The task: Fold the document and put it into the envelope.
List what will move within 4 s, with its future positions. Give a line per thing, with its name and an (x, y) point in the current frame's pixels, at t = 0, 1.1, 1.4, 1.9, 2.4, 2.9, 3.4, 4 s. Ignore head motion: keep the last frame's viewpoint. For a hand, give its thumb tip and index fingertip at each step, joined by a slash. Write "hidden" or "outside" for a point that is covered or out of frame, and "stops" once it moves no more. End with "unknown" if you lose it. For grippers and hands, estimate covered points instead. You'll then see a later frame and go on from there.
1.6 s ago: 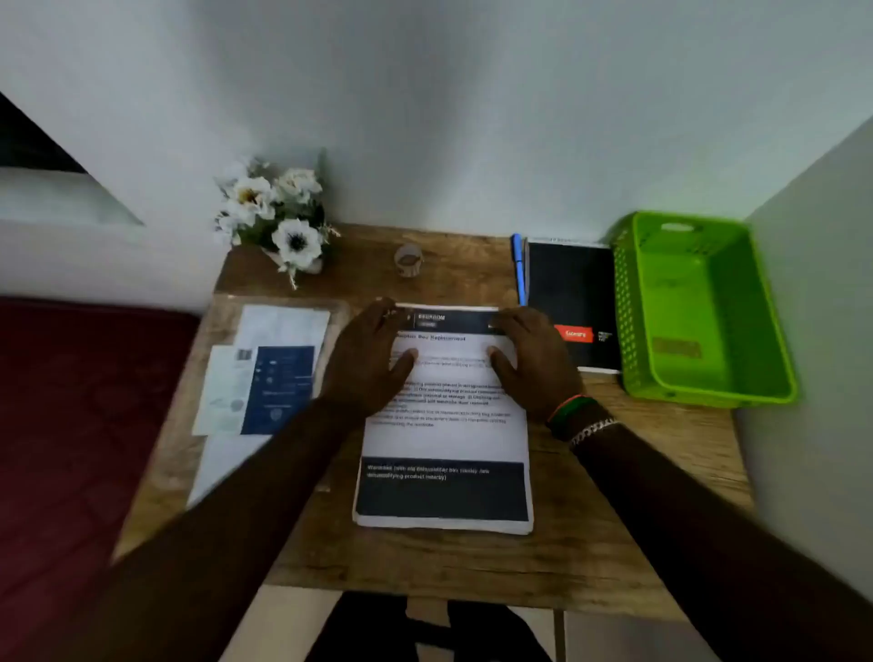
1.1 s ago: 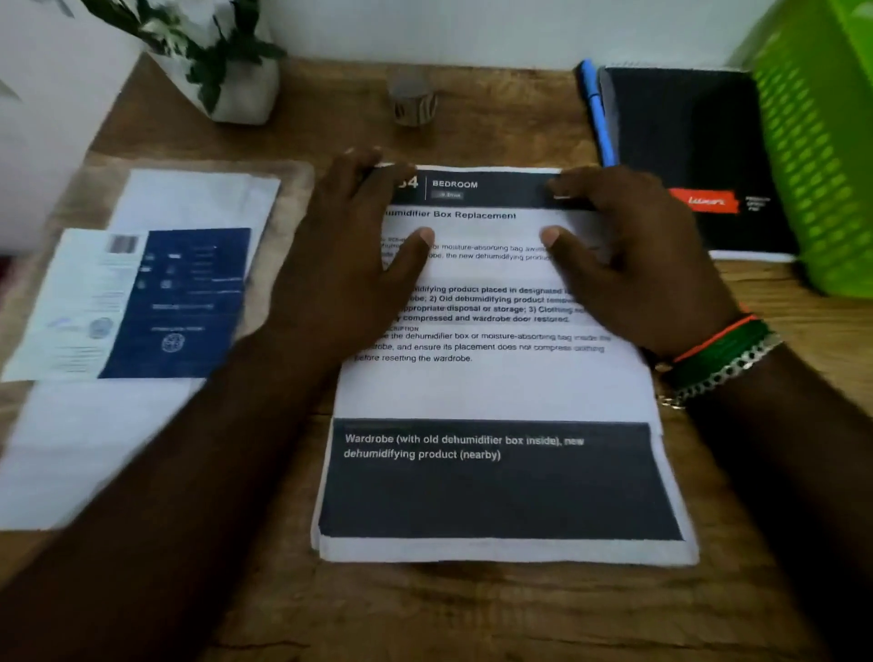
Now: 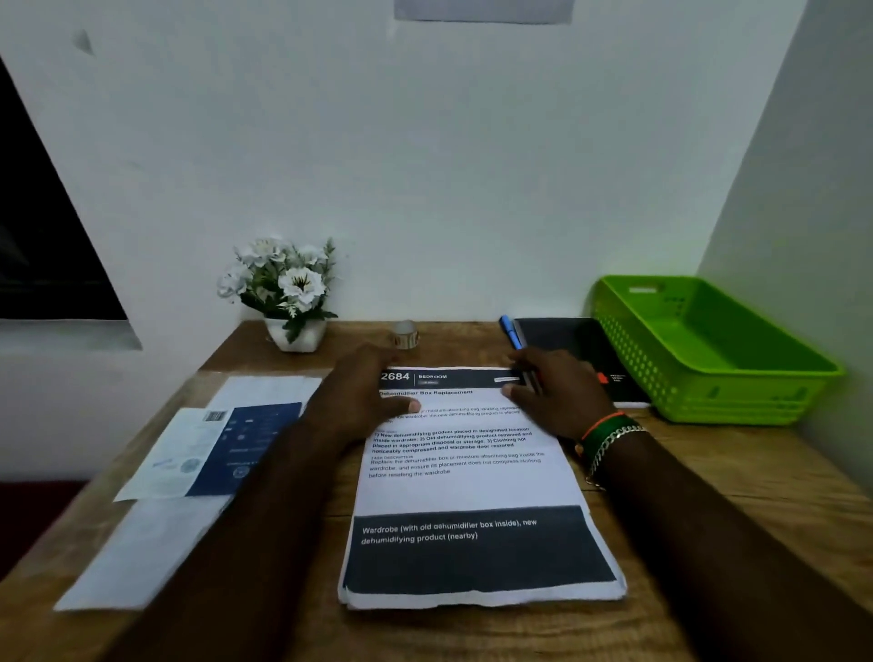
left hand: (419, 410)/(406, 382) (422, 413)/(400, 349) (427, 365)/(403, 336) (439, 397)/(425, 401) (444, 422)/(443, 400) (484, 434)/(464, 405) (466, 425)/(437, 393) (458, 377)/(451, 376)
right hand: (503, 390)/(510, 358) (497, 403)/(501, 357) (512, 397)/(504, 356) (500, 399)/(518, 406) (471, 415)/(459, 411) (521, 408)/(512, 409) (521, 407)/(512, 409) (484, 388)/(486, 391)

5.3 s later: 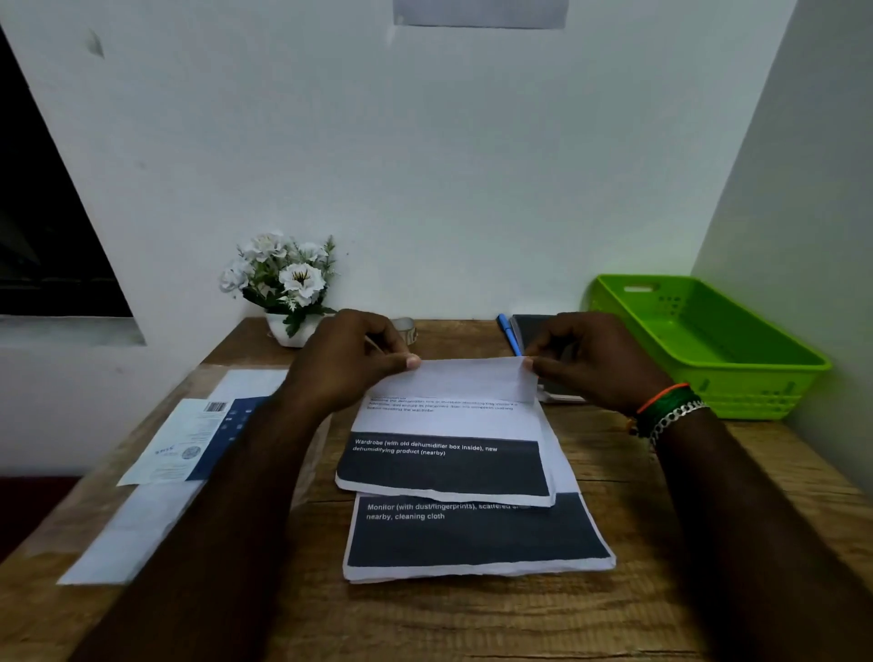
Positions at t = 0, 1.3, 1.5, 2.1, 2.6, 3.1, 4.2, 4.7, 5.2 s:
printed dehumidifier instruction sheet: (447, 423) (445, 420) (463, 422) (463, 418) (462, 414) (445, 409) (459, 406) (462, 413) (459, 414)
left hand: (420, 360)/(403, 363) (397, 403)/(390, 398) (449, 408)/(436, 387) (456, 425)/(426, 380) (461, 405)/(439, 368) (387, 366)/(378, 372) (414, 413)/(408, 395) (465, 423)/(445, 400) (450, 428)/(433, 402)
right hand: (532, 366)/(535, 363) (499, 405)/(490, 396) (496, 408)/(489, 397) (497, 410)/(490, 391) (487, 375)/(487, 378) (489, 372)/(491, 376) (534, 364)/(537, 373) (496, 408)/(491, 410) (495, 408)/(495, 399)

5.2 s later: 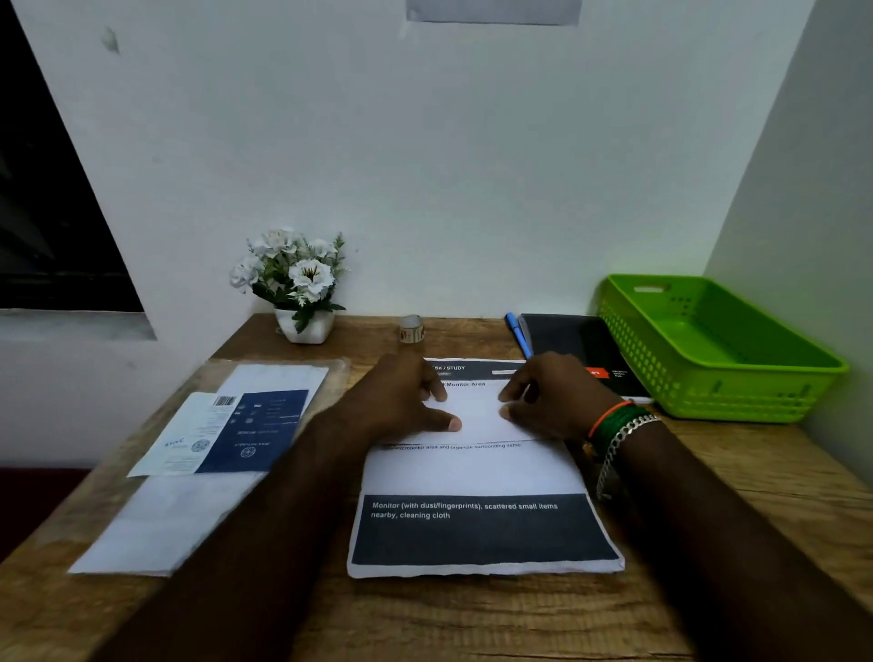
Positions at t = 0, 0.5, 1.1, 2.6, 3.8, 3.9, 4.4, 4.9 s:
white envelope: (194, 489) (194, 489) (194, 489) (194, 489) (160, 518) (160, 519) (172, 517) (108, 501)
left hand: (458, 426)/(440, 400) (477, 419)/(456, 398) (485, 389)/(470, 375) (431, 409)/(427, 408) (113, 576)/(141, 512) (116, 572)/(140, 512) (119, 567)/(145, 506) (44, 543)/outside
right hand: (504, 407)/(503, 398) (507, 409)/(508, 395) (491, 392)/(494, 390) (500, 412)/(500, 415) (164, 565)/(192, 550) (167, 562)/(194, 551) (183, 568)/(186, 544) (130, 497)/(145, 501)

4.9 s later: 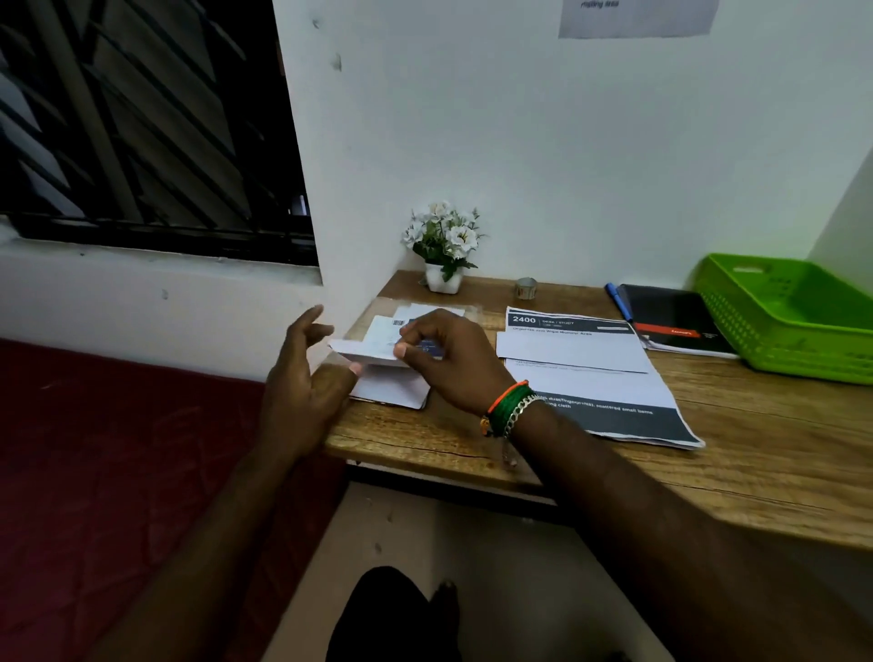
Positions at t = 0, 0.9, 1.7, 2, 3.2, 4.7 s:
printed dehumidifier instruction sheet: (573, 352) (573, 352) (573, 352) (573, 352) (625, 313) (635, 290)
white envelope: (378, 352) (481, 284) (518, 319) (529, 316) (498, 287) (522, 306)
left hand: (356, 364)/(321, 308) (538, 320)/(556, 223) (565, 343)/(586, 270) (560, 336)/(569, 276) (539, 326)/(523, 250) (572, 335)/(556, 260)
right hand: (398, 347)/(404, 351) (594, 271)/(589, 260) (605, 312)/(599, 293) (623, 316)/(612, 305) (665, 303)/(671, 300) (657, 276)/(663, 263)

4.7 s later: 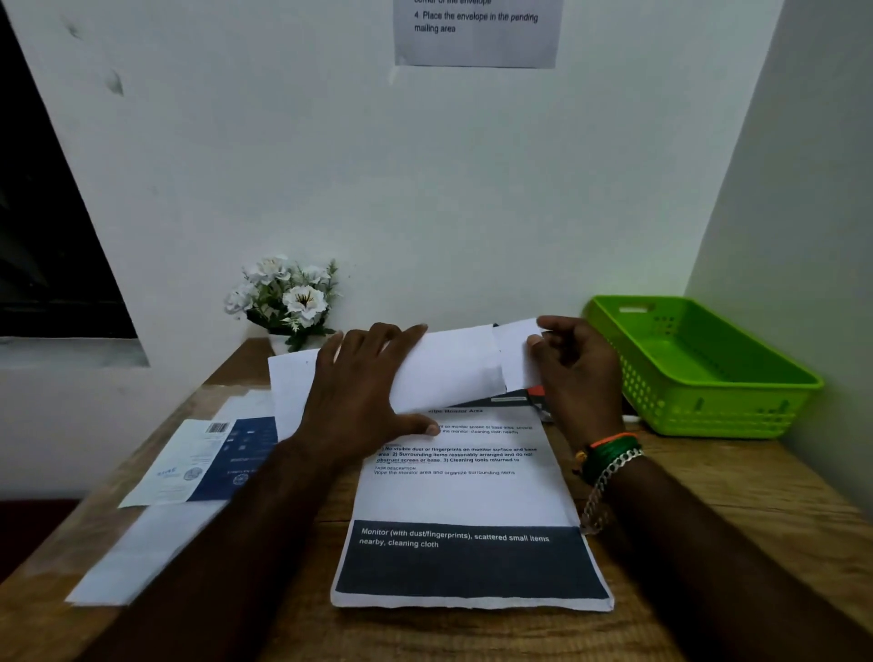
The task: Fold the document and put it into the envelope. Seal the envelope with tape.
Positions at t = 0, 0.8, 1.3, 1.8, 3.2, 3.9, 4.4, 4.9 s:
white envelope: (389, 382) (390, 381) (402, 375) (411, 361) (437, 345) (430, 437) (443, 436) (443, 436)
small roll of stamp tape: hidden hidden hidden hidden (401, 356) (401, 356) (412, 351) (469, 364)
left hand: (443, 426)/(417, 325) (450, 421)/(419, 322) (470, 418)/(443, 352) (478, 402)/(444, 338) (349, 302)/(367, 304) (333, 427)/(318, 400) (416, 355)/(415, 331) (468, 384)/(473, 350)
right hand: (536, 338)/(541, 322) (482, 356)/(477, 374) (514, 346)/(531, 336) (525, 334)/(534, 315) (517, 377)/(518, 367) (512, 425)/(525, 406) (518, 391)/(523, 393) (503, 369)/(506, 365)

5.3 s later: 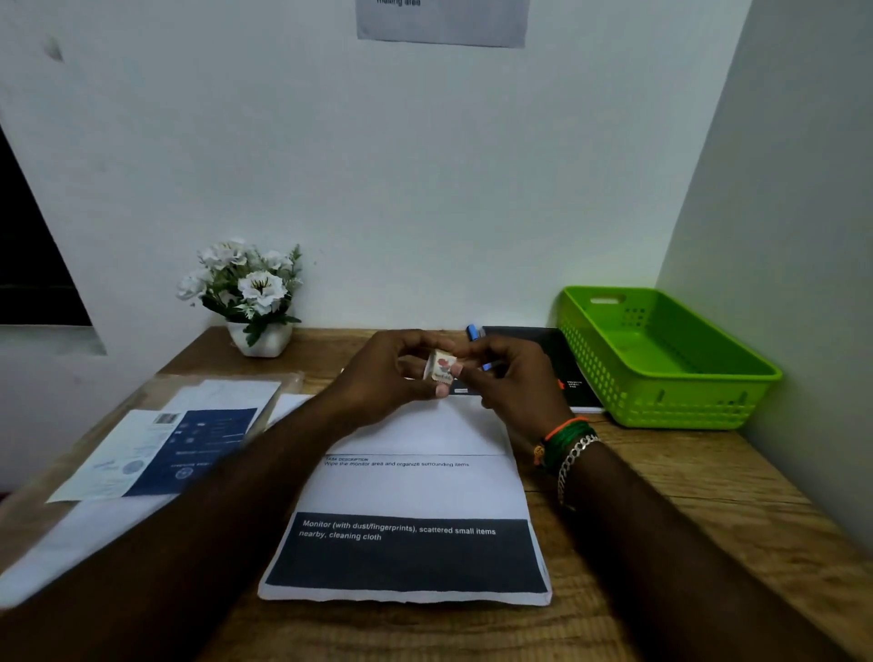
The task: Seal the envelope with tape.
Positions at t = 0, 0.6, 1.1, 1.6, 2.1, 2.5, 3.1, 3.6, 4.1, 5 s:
white envelope: (396, 427) (396, 427) (396, 427) (382, 430) (367, 450) stops
small roll of stamp tape: (441, 367) (435, 374) (388, 362) (348, 353) stops
small white and red stamp: hidden (446, 371) (468, 360) (465, 382) (487, 418) (479, 422) stops
left hand: (446, 396)/(451, 352) (443, 396)/(448, 353) (355, 357)/(363, 328) (452, 441)/(438, 403) (468, 458)/(458, 404) (475, 456)/(461, 409) (473, 457)/(459, 408) (473, 457)/(461, 407) stops
right hand: (454, 366)/(455, 357) (455, 365)/(460, 369) (477, 356)/(479, 351) (464, 375)/(466, 375) (489, 411)/(492, 413) (473, 417)/(478, 415) (470, 414)/(477, 413) (473, 413)/(480, 415) (471, 413)/(478, 415) (503, 397)/(507, 406)

